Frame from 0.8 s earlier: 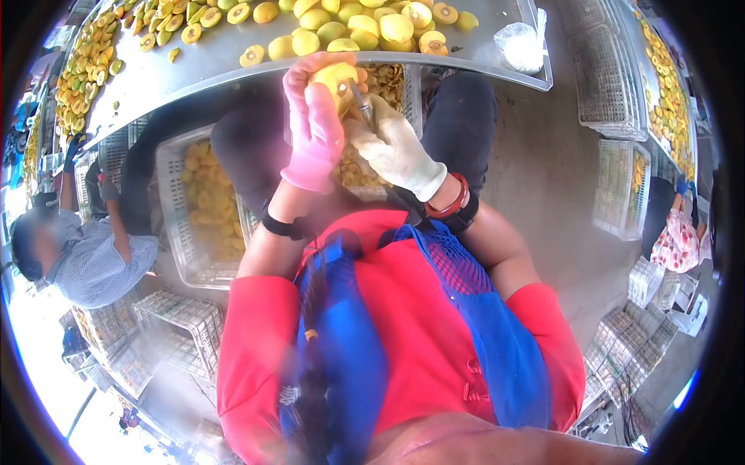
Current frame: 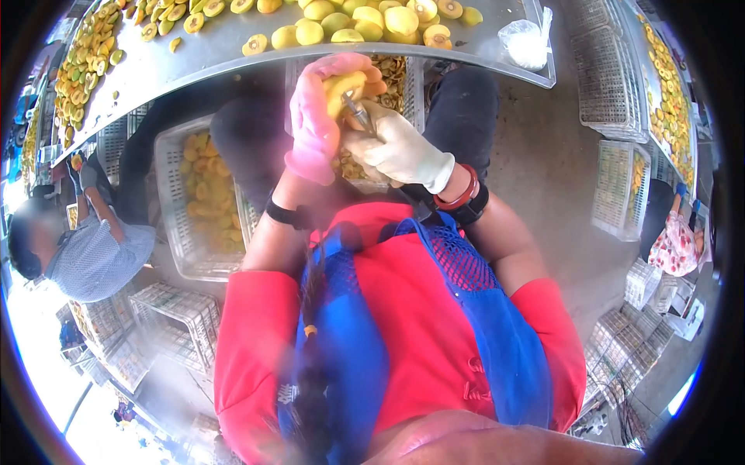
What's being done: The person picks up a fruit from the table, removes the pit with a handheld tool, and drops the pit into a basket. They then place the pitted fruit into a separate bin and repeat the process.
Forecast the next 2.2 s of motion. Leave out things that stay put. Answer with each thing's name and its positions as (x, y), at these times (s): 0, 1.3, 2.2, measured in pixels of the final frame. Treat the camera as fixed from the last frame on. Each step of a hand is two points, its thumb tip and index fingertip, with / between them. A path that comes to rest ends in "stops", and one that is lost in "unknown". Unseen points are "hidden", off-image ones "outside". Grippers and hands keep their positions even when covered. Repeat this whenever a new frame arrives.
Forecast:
yellow peach half: (343, 91) (273, 102) hidden
metal pitting tool: (360, 115) (326, 148) (343, 112)
left hand: (314, 71)/(354, 61) (225, 68)/(291, 86) (267, 36)/(248, 37)
right hand: (348, 138)/(343, 127) (322, 163)/(318, 155) (340, 128)/(350, 120)

